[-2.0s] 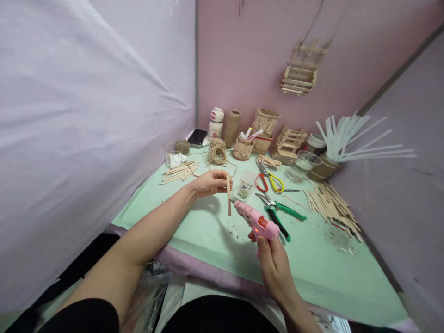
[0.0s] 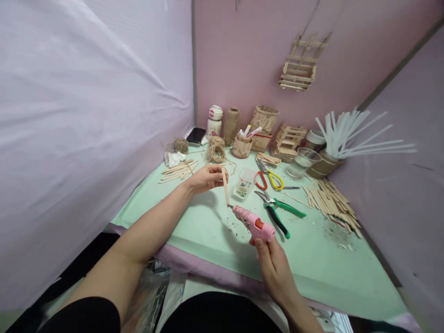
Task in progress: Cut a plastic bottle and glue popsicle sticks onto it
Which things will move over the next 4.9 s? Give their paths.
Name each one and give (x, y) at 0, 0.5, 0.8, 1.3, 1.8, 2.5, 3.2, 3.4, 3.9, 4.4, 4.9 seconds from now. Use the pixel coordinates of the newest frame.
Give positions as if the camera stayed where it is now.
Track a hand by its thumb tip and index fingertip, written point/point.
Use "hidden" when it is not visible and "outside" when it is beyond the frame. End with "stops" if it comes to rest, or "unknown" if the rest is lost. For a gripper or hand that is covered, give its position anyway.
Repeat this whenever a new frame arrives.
pink hot glue gun: (255, 225) (324, 237) (341, 245) (334, 247) stops
wooden popsicle stick: (225, 187) (231, 186) (233, 183) (235, 182) stops
left hand: (226, 176)/(224, 176) (234, 180)/(231, 177) (235, 179)/(233, 176) (236, 178)/(234, 176) (238, 178)/(237, 176) (239, 177)/(238, 175) (239, 177)/(238, 174) (237, 177)/(238, 173) (237, 179)/(239, 172) (238, 184)/(242, 167) (235, 198)/(236, 163)
right hand: (257, 236)/(245, 228) (318, 243)/(315, 253) (336, 248)/(342, 253) (289, 210)/(299, 194) (243, 190)/(258, 165) (244, 189)/(255, 167) (244, 189)/(247, 172) (243, 189)/(247, 172) (243, 189)/(248, 172) (243, 189)/(248, 170) (246, 187)/(257, 167)

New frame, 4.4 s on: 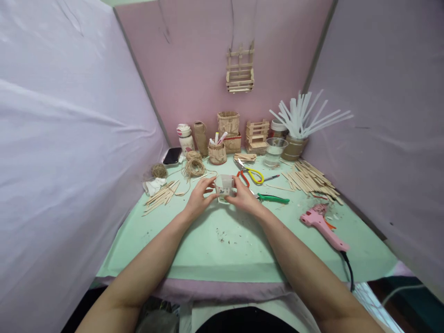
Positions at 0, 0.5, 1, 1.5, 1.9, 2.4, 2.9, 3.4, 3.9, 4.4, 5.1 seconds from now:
cut clear plastic bottle: (223, 188) (223, 190) (221, 186) (221, 182) (217, 183) (215, 182) stops
wooden popsicle stick: (216, 190) (217, 192) (216, 196) (222, 181) (219, 183) stops
left hand: (218, 193)/(217, 176) (220, 207)/(213, 173) (221, 209)/(217, 179) (216, 191)/(209, 173) (215, 191)/(211, 174) (210, 185)/(207, 176) stops
right hand: (225, 197)/(225, 177) (226, 194)/(231, 172) (216, 188)/(220, 192) (232, 173)/(233, 177) (229, 174)/(230, 179) (227, 176)/(224, 179) (225, 177)/(223, 179) (221, 182)/(221, 183) stops

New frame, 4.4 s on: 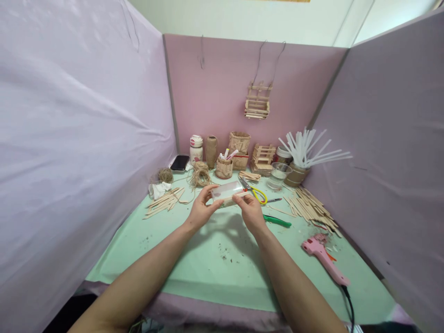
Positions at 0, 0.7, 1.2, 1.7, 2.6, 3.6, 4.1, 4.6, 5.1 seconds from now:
right hand: (233, 195)/(231, 196) (234, 194)/(232, 194) (234, 195)/(231, 193) (233, 195)/(231, 195) (232, 196)/(230, 196) (240, 191)/(238, 198) (231, 199)/(234, 196) (235, 196)/(234, 201) (243, 191)/(236, 198)

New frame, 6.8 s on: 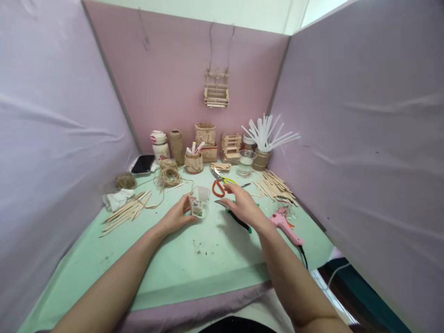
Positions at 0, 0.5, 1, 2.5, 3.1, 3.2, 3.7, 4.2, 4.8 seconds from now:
pink hot glue gun: (284, 226) (284, 226) (284, 226) (284, 226) (284, 226) (284, 225) (287, 214) (234, 228) (224, 228)
wooden popsicle stick: hidden hidden hidden (215, 225) (189, 206) (181, 206) (175, 210) (179, 215) (186, 219)
left hand: (200, 218)/(196, 192) (192, 203)/(189, 189) (188, 197)/(185, 186) (216, 227)/(218, 226) (188, 207)/(188, 205) (181, 205)/(180, 203) (176, 208)/(174, 207) (181, 215)/(180, 211) (187, 214)/(183, 213)
right hand: (221, 199)/(222, 186) (259, 186)/(261, 183) unknown

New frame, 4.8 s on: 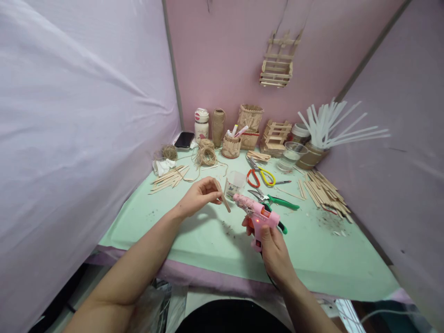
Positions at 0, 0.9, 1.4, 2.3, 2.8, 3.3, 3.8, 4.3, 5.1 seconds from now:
pink hot glue gun: (261, 217) (260, 213) (271, 223) (260, 223) (262, 222) (265, 223) (267, 222) (268, 222) (327, 236)
wooden popsicle stick: (223, 198) (233, 209) (227, 197) (229, 199) (230, 198) (230, 196) (230, 196) (230, 196) (226, 198)
right hand: (260, 220)/(245, 222) (245, 222)/(252, 220) (262, 229)/(252, 223) (255, 227)/(242, 226) (255, 226)/(243, 226) (259, 226)/(247, 226) (263, 226)/(251, 228) (265, 225)/(253, 226) (322, 240)/(330, 250)

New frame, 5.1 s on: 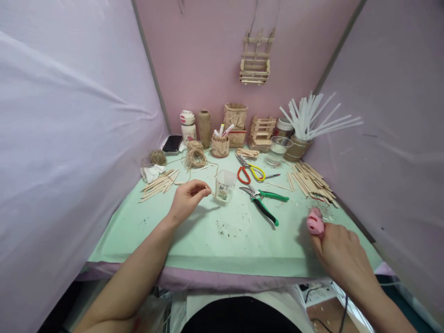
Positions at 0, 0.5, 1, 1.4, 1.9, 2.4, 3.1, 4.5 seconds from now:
pink hot glue gun: (316, 223) (315, 230) (319, 237) stops
cut clear plastic bottle: (224, 186) (224, 186) (224, 186) (227, 186) (223, 185) (217, 187) stops
wooden popsicle stick: (216, 198) (217, 195) (216, 190) stops
left hand: (211, 190)/(208, 190) (212, 189)/(212, 189) (215, 187)/(215, 187) (217, 186)/(217, 186) (216, 188)/(217, 181) (207, 187)/(218, 169) (218, 188)/(219, 186) (217, 191)/(220, 192)
right hand: (311, 227)/(319, 236) (308, 226)/(321, 224) (227, 193)/(240, 166) (222, 197)/(235, 169) (219, 184)/(222, 182) (221, 181)/(223, 186) (225, 182)/(227, 186) (221, 183)/(223, 184)

